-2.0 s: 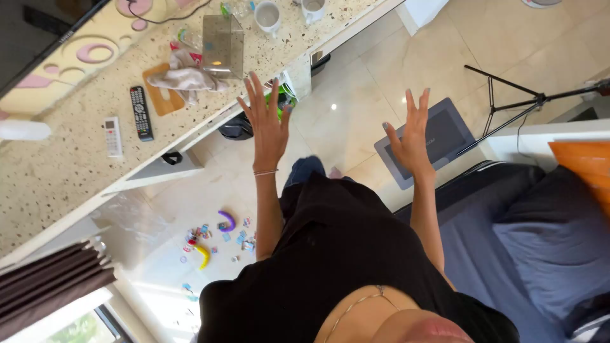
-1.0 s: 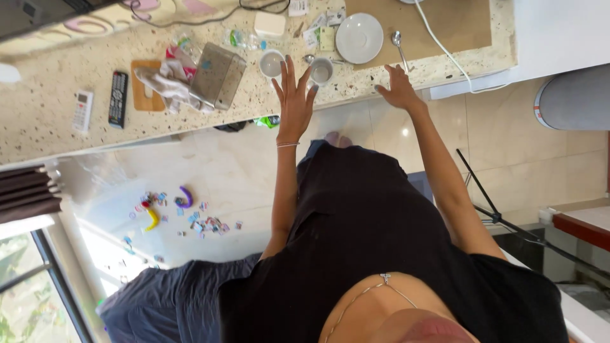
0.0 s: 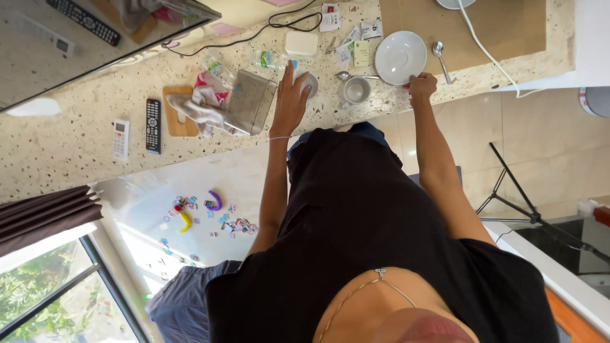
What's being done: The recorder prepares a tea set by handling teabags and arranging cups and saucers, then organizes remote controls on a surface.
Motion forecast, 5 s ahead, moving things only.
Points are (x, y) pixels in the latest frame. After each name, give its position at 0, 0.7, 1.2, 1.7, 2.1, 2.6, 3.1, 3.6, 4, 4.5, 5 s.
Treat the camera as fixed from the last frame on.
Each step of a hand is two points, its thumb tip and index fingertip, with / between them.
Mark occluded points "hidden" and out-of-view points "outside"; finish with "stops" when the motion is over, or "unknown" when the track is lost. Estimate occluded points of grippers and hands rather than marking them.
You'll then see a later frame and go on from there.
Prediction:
white saucer: (400, 58) (398, 77) stops
cream plastic sachet holder: (301, 44) (301, 44) (301, 44) (294, 52) (261, 103) (212, 229) (205, 283) (223, 243) (223, 204) (201, 163) (188, 152)
white sachet with dark print: (330, 22) (330, 22) (330, 22) (330, 22) (330, 22) (330, 22) (330, 22) (330, 22) (330, 22) (322, 35) (325, 39)
left hand: (309, 86)/(307, 73) (280, 74)/(274, 63) (322, 47)/(282, 25) (324, 52)/(290, 24) (279, 49)/(314, 49) (273, 81)/(304, 78) (253, 124)/(272, 111) (287, 126)/(267, 105) (284, 140)/(271, 125) (271, 138)/(255, 127) (275, 123)/(259, 109)
right hand: (411, 77)/(413, 78) (392, 52)/(400, 43) (411, 95)/(422, 85) (434, 122)/(446, 115) (392, 84)/(400, 72) (320, 95)/(317, 65) (308, 120)/(301, 104) (309, 109)/(303, 87) (328, 75)/(328, 75) (333, 43)/(322, 22) (337, 39)/(335, 30)

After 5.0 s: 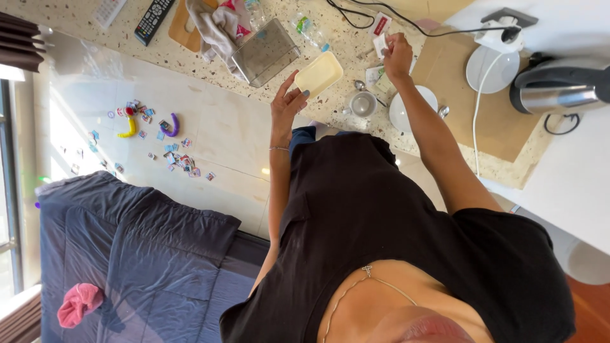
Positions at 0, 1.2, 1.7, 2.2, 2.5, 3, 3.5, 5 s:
cream plastic sachet holder: (317, 75) (362, 83) (370, 91) (347, 68) (335, 70) (325, 72) (334, 71) (376, 85)
white sachet with dark print: (381, 45) (401, 95) (365, 93) (342, 70) (331, 73) (320, 75) (329, 73) (362, 84)
white and green sachet: (392, 63) (392, 63) (392, 63) (392, 63) (389, 62) (384, 60) (399, 63) (371, 81)
left hand: (307, 94)/(297, 72) (341, 100)/(336, 64) (350, 100)/(349, 72) (326, 84)/(320, 63) (315, 87)/(308, 68) (305, 91)/(297, 74) (314, 88)/(305, 68) (350, 91)/(349, 67)
right hand: (387, 51)/(390, 42) (408, 102)/(416, 91) (376, 86)/(368, 82) unknown

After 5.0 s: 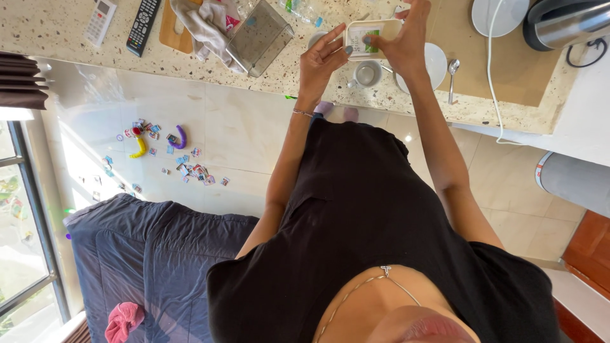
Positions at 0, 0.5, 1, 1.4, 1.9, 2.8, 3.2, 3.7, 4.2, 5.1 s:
cream plastic sachet holder: (372, 39) (325, 27) (315, 37) (311, 39) (312, 39) (332, 55) (330, 55) (322, 46) (296, 46) (301, 44)
white and green sachet: (365, 41) (322, 30) (312, 38) (307, 39) (305, 42) hidden hidden hidden hidden hidden
white and green sachet: (379, 31) (379, 31) (379, 31) (363, 27) outside (231, 131) (220, 136) (198, 130) (262, 65) (250, 51)
pale yellow tea bag packet: (384, 49) (384, 49) (384, 49) (384, 49) (384, 49) (384, 49) (384, 49) (384, 49) (384, 49) (377, 33)
left hand: (345, 51)/(340, 25) (305, 48)/(295, 27) (297, 57)/(286, 38) (293, 59)/(282, 41) (294, 59)/(280, 39) (312, 69)/(301, 46) (311, 70)/(300, 48) (302, 66)/(292, 46) (279, 68)/(269, 51) (286, 67)/(273, 50)
right hand: (366, 39)/outside (408, 6)/(413, 10) (356, 48)/(361, 32) (361, 53)/(362, 48) (380, 7)/outside (339, 45)/(335, 42) (339, 47)/(339, 44) (343, 65)/(323, 54) unknown

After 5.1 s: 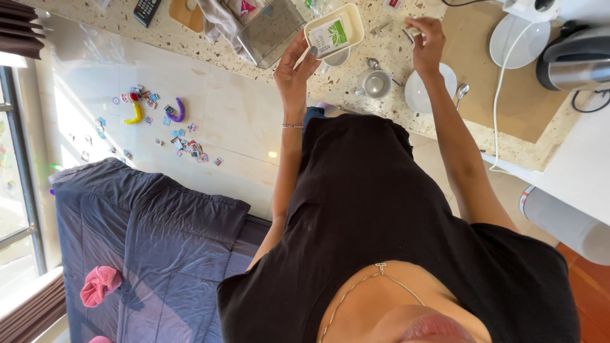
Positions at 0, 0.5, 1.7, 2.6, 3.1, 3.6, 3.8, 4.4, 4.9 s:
cream plastic sachet holder: (335, 31) (342, 32) (359, 43) (360, 41) (334, 32) (313, 37) (314, 32) (319, 32) (326, 30)
white and green sachet: (329, 36) (336, 36) (351, 50) hidden hidden hidden hidden hidden hidden
pale yellow tea bag packet: (413, 33) (405, 15) (367, 38) (350, 45) (326, 36) (306, 38) (307, 33) (308, 33) (313, 31)
white sugar sachet with red label: (393, 3) (393, 3) (393, 3) (393, 3) (393, 3) outside (382, 17) (379, 25) (378, 36)
left hand: (314, 53)/(304, 32) (321, 53)/(308, 30) (336, 58)/(326, 33) (337, 58)/(327, 35) (312, 54)/(301, 35) (296, 59)/(284, 42) (295, 54)/(284, 37) (299, 53)/(286, 34) (304, 50)/(293, 29)
right hand: (413, 32)/(405, 21) (416, 28)/(407, 11) (388, 35)/(393, 31) (369, 39)/(379, 43) outside (392, 28)/outside (394, 26)/(384, 10) (384, 31)/(389, 7) (389, 35)/(390, 22)

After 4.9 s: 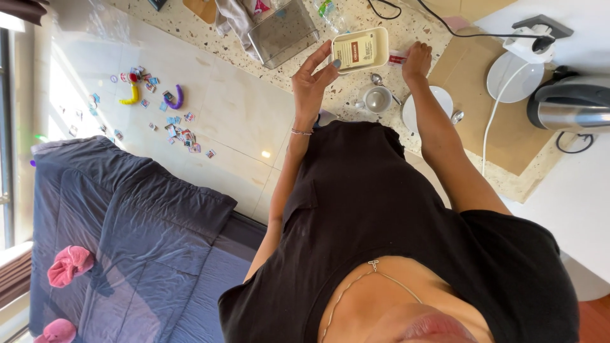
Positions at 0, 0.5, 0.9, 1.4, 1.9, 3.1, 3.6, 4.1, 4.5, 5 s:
cream plastic sachet holder: (360, 50) (359, 45) (367, 37) (375, 38) (372, 40) (430, 61) (425, 64) (394, 52) (376, 46) (371, 36)
pale yellow tea bag packet: (356, 51) (354, 46) (362, 40) (370, 40) (367, 42) hidden hidden hidden hidden hidden
white sugar sachet with red label: (397, 59) (396, 64) (395, 76) (396, 75) (426, 40) (426, 69) (421, 71) (390, 56) (372, 50) (368, 41)
left hand: (335, 66)/(327, 44) (333, 57)/(327, 36) (341, 50)/(334, 23) (347, 49)/(342, 23) (345, 53)/(339, 25) (395, 74)/(396, 47) (390, 74)/(391, 46) (366, 64)/(362, 37) (349, 59)/(344, 33) (348, 54)/(338, 29)
right hand: (408, 60)/(412, 48) (409, 65)/(410, 53) (408, 70)/(406, 65) (407, 67)/(406, 63) (432, 42)/(431, 48) (441, 67)/(443, 88) (440, 68)/(444, 87) (471, 65)/(459, 84) (418, 70)/(426, 54) (411, 71)/(414, 64)

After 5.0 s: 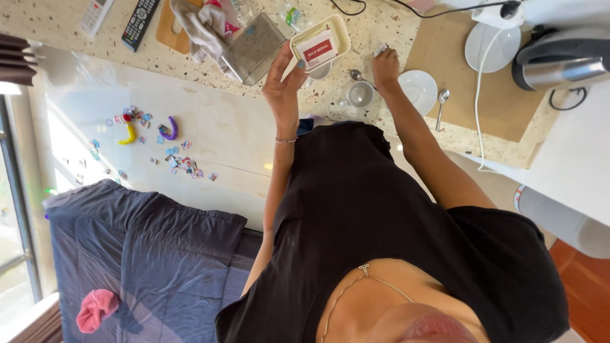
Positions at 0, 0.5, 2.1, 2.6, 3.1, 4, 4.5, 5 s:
cream plastic sachet holder: (320, 44) (322, 49) (283, 81) (282, 74) (269, 76) (354, 84) (352, 88) (350, 79)
white coffee sachet: (381, 50) (390, 41) (279, 85) (279, 81) (267, 82) (346, 86) (345, 89) (343, 82)
small thin brown packet: hidden hidden (344, 64) (343, 60) (359, 54) (344, 116) (341, 117) (334, 113)
left hand: (301, 66)/(287, 45) (303, 69)/(289, 46) (268, 101)/(257, 84) (265, 96)/(252, 79) (255, 98)/(242, 83) (327, 91)/(323, 67) (325, 93)/(324, 70) (323, 85)/(322, 60)
right hand: (384, 64)/(386, 56) (392, 44)/(389, 40) unknown

